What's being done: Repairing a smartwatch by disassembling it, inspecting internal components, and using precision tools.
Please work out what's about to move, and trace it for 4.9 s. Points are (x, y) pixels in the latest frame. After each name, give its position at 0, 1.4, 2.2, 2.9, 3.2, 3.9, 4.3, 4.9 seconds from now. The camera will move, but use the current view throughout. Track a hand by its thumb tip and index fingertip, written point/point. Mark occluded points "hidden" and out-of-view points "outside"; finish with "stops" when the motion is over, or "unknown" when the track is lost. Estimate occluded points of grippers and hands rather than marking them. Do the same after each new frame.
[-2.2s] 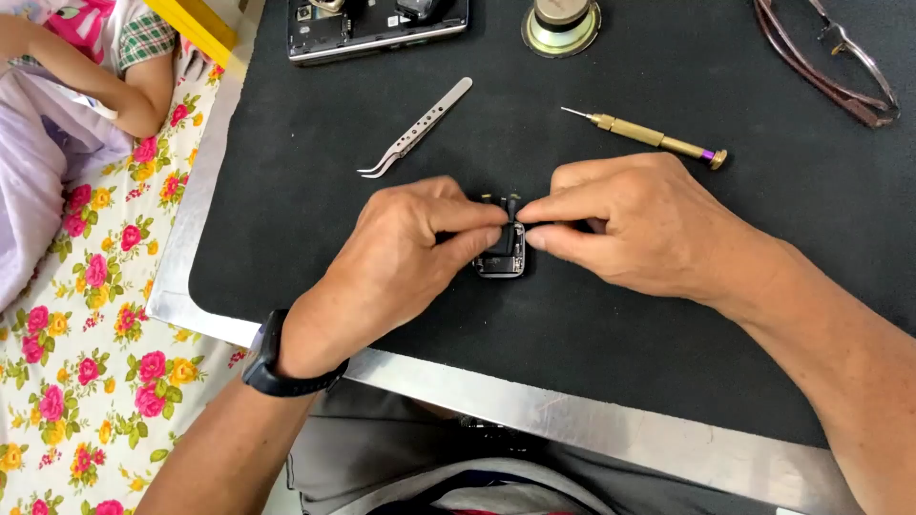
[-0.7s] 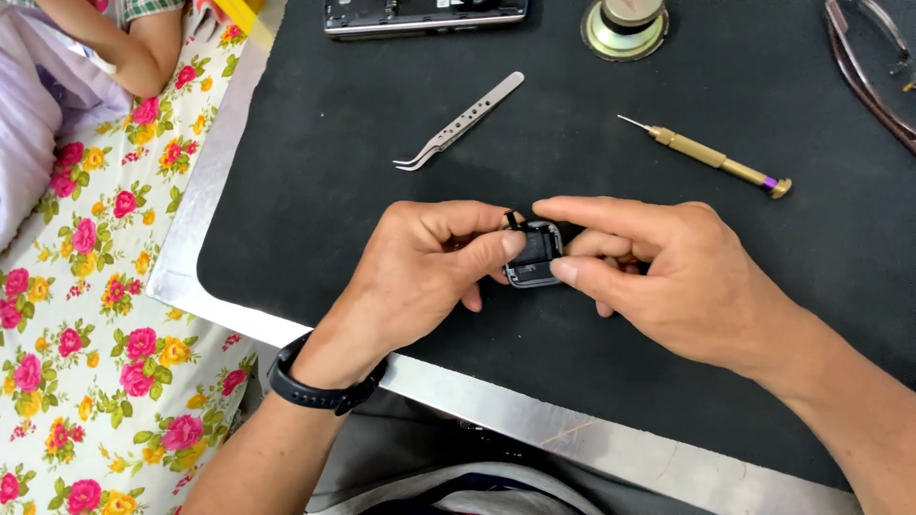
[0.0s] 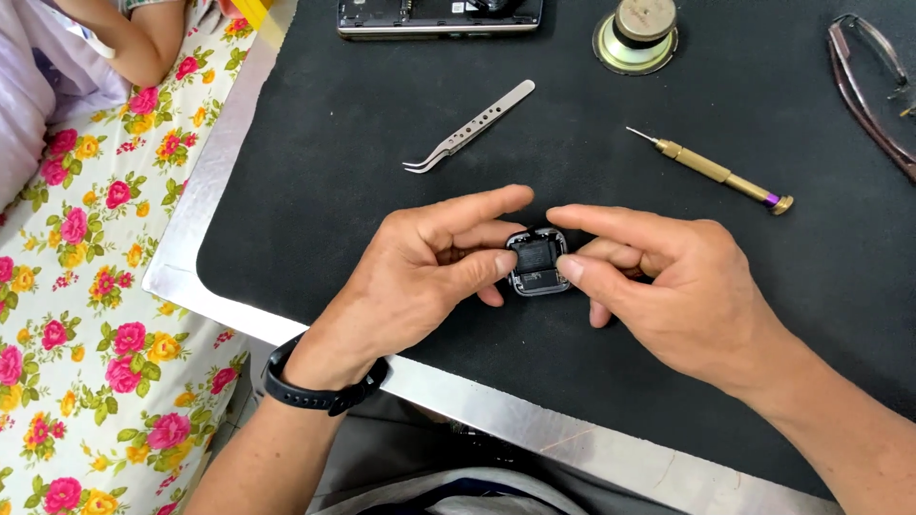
open smartwatch case: (538, 262) (543, 244) (581, 250) (631, 190) (625, 188) (591, 227) (596, 232) (596, 235)
small black watch battery: (534, 256) hidden hidden (549, 254) (514, 251) (524, 189) (527, 198) (524, 205)
left hand: (512, 259)/(530, 191) (525, 261)/(530, 206) (550, 265)/(562, 200) (545, 265)/(542, 241) (516, 269)/(538, 237) (512, 195)/(538, 170) (515, 196)/(544, 202) (533, 214)/(549, 218)
right hand: (569, 265)/(548, 218) (558, 279)/(544, 195) (595, 271)/(588, 246) (661, 169)/(597, 169) (656, 169)/(594, 164) (610, 213)/(561, 192) (606, 217)/(560, 195) (601, 221)/(562, 189)

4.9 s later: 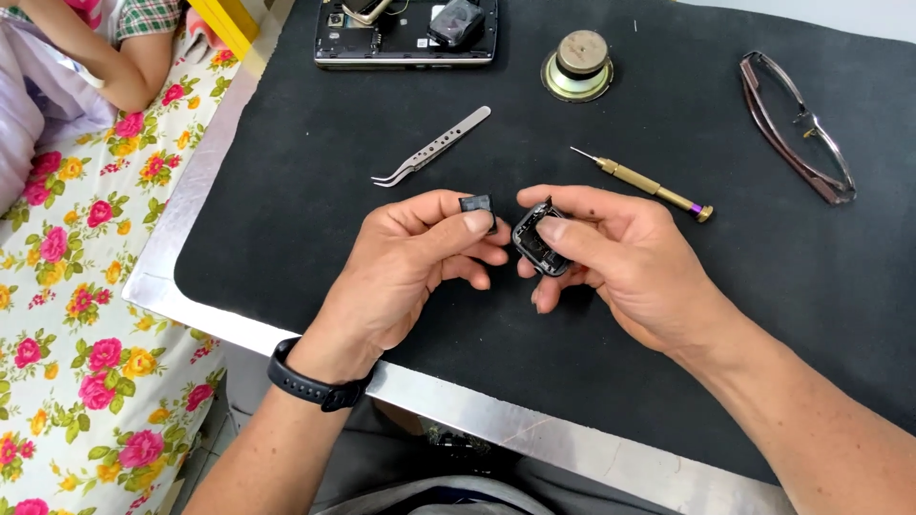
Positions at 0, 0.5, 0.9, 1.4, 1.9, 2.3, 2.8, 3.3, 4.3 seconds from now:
open smartwatch case: (544, 239) (543, 244) (533, 243) (533, 229) (522, 230) (514, 233) (511, 239) (499, 247) (518, 253)
small black watch battery: (478, 212) (479, 203) (496, 214) (522, 226) (496, 212) (463, 204) (495, 229) (499, 243) (518, 249)
left hand: (486, 220)/(501, 224) (466, 211)/(490, 167) (495, 227)/(510, 189) (515, 246)/(542, 238) (508, 241)/(512, 220) (465, 220)/(446, 168) (497, 234)/(501, 203) (504, 251)/(503, 215) (508, 251)/(518, 241)
right hand: (546, 225)/(515, 200) (539, 236)/(517, 208) (542, 224)/(505, 201) (558, 219)/(504, 213) (550, 227)/(513, 201) (546, 229)/(508, 207) (540, 234)/(507, 206) (529, 245)/(492, 219) (530, 256)/(514, 225)

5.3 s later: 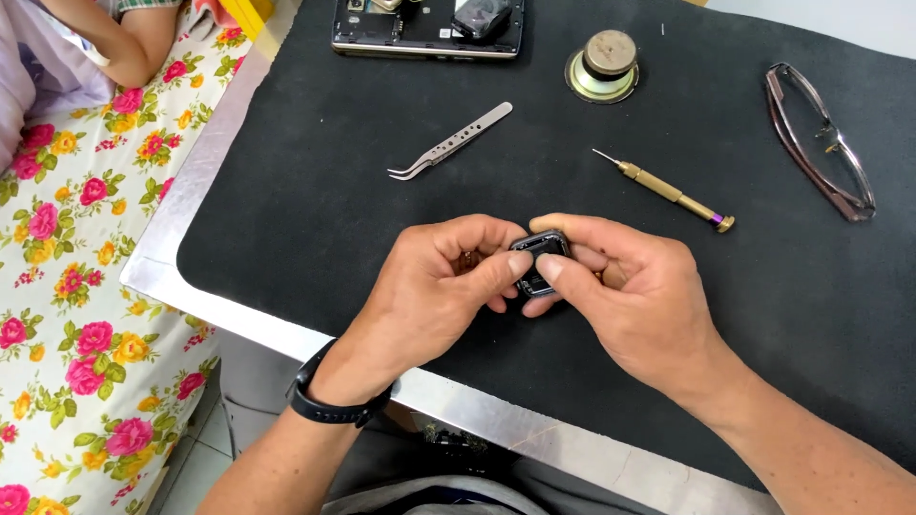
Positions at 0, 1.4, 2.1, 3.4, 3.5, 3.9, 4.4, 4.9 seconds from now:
open smartwatch case: (540, 263) (548, 273) (531, 233) (535, 253) (537, 256) (539, 253) (542, 280) (551, 270)
small black watch battery: (537, 260) (542, 264) (531, 226) (527, 252) (527, 255) (527, 251) (530, 279) (539, 268)
left hand: (525, 257)/(538, 254) (531, 254)/(536, 269) (507, 221)/(517, 235) (528, 248)/(540, 210) (537, 256)/(549, 229) (536, 258)/(545, 211) (550, 288)/(543, 289) (538, 270)/(550, 281)
right hand: (542, 266)/(529, 222) (553, 259)/(524, 236) (679, 359)/(685, 268) (536, 272)/(551, 225) (546, 269)/(551, 222) (550, 257)/(557, 226) (535, 296)/(556, 250) (528, 300)/(564, 243)

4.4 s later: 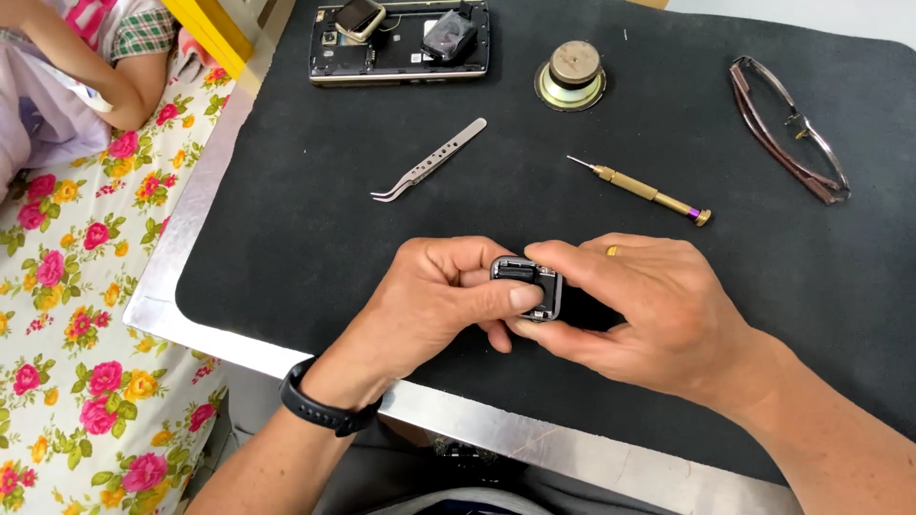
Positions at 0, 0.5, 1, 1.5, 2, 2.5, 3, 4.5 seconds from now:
open smartwatch case: (525, 288) (534, 277) (529, 283) (527, 281) (476, 170) (539, 127) stops
small black watch battery: (518, 286) (526, 275) (521, 282) (520, 279) (470, 164) (532, 124) stops
black smartwatch screen with protective film: (449, 36) (449, 36) (449, 36) (449, 36) (449, 36) (449, 36) (453, 33) (496, 285)
left hand: (535, 294)/(529, 296) (523, 277)/(537, 287) (522, 280)/(527, 300) (518, 276)/(545, 274) (462, 179)/(476, 140) (532, 121)/(506, 93) (434, 54)/(425, 55) (499, 322)/(476, 247)
right hand: (522, 303)/(537, 257) (517, 308)/(546, 249) (521, 315)/(534, 257) (519, 317)/(531, 257) (507, 296)/(515, 248) (518, 292)/(509, 262) (517, 290)/(509, 265) (536, 299)/(520, 242)

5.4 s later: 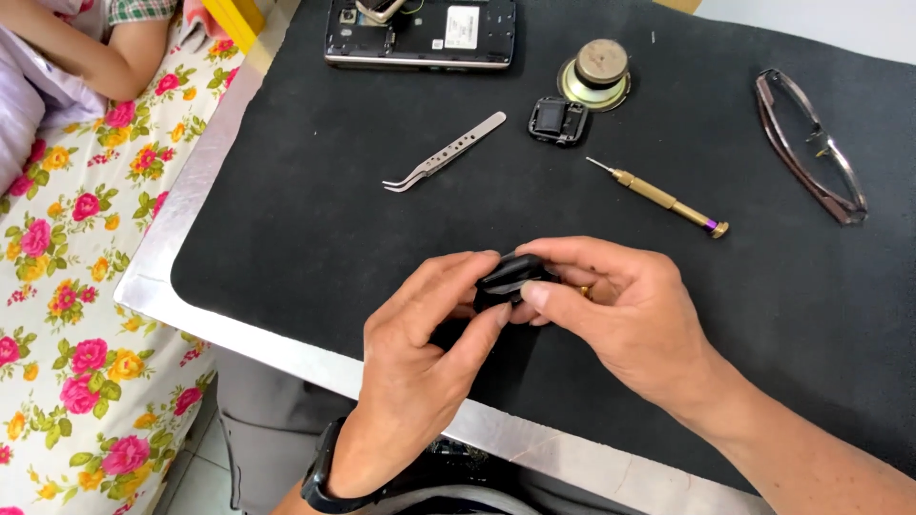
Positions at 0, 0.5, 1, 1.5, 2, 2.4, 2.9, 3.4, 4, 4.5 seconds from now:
open smartwatch case: (558, 122) (558, 122) (558, 122) (562, 113) (536, 103) (516, 96) (543, 125) (531, 117) stops
black smartwatch screen with protective film: (511, 278) (520, 278) (513, 293) (518, 327) (521, 321) (521, 321) (526, 294) (532, 264) (518, 269) (488, 324)
left hand: (504, 308)/(498, 259) (505, 308)/(514, 272) (525, 320)/(520, 283) (575, 122)/(539, 113) (521, 99)/(527, 103) (504, 83)/(521, 46) (524, 137)/(566, 96) (516, 297)/(514, 245) (513, 302)/(485, 245) (512, 349)/(497, 278)
right hand: (530, 295)/(515, 254) (527, 296)/(517, 266) (529, 294)/(511, 253) (533, 319)/(501, 294) (537, 317)/(504, 297) (538, 317)/(501, 293) (545, 293)/(518, 258) (550, 282)/(530, 224) (544, 281)/(539, 252) (543, 310)/(522, 310)

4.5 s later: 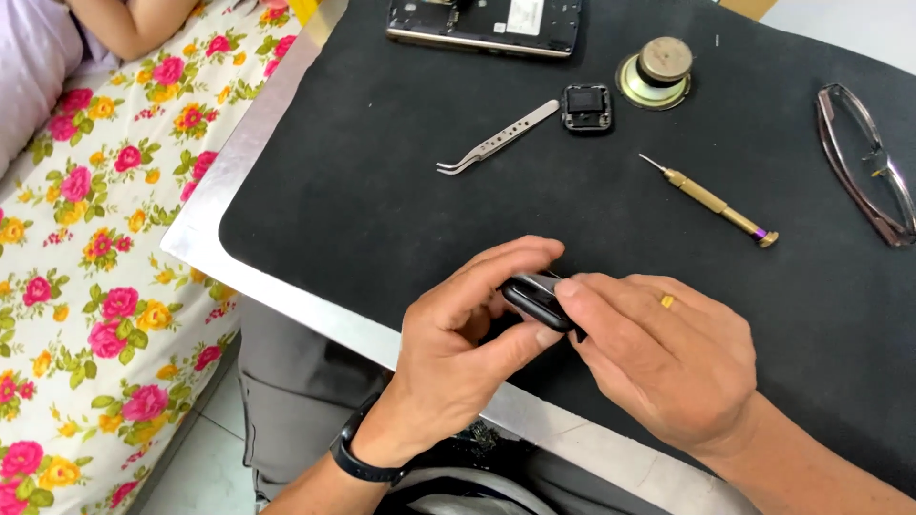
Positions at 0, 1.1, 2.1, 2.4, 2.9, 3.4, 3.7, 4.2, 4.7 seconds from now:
black smartwatch screen with protective film: (538, 300) (519, 299) (536, 326) (539, 325) (544, 308) (557, 299) (557, 299) (565, 297) (568, 296)
left hand: (555, 330)/(548, 259) (528, 314)/(519, 221) (553, 373)/(555, 240) (552, 376)/(554, 247) (561, 362)/(549, 243) (568, 333)/(556, 245) (559, 334)/(557, 244) (560, 337)/(575, 240) (563, 328)/(588, 247)
right hand: (586, 296)/(569, 293) (563, 315)/(561, 315) (570, 323)/(573, 344) (573, 330)/(580, 345) (583, 310)/(581, 316) (563, 332)/(570, 263) (576, 331)/(569, 257) (576, 327)/(566, 251) (612, 320)/(556, 256)

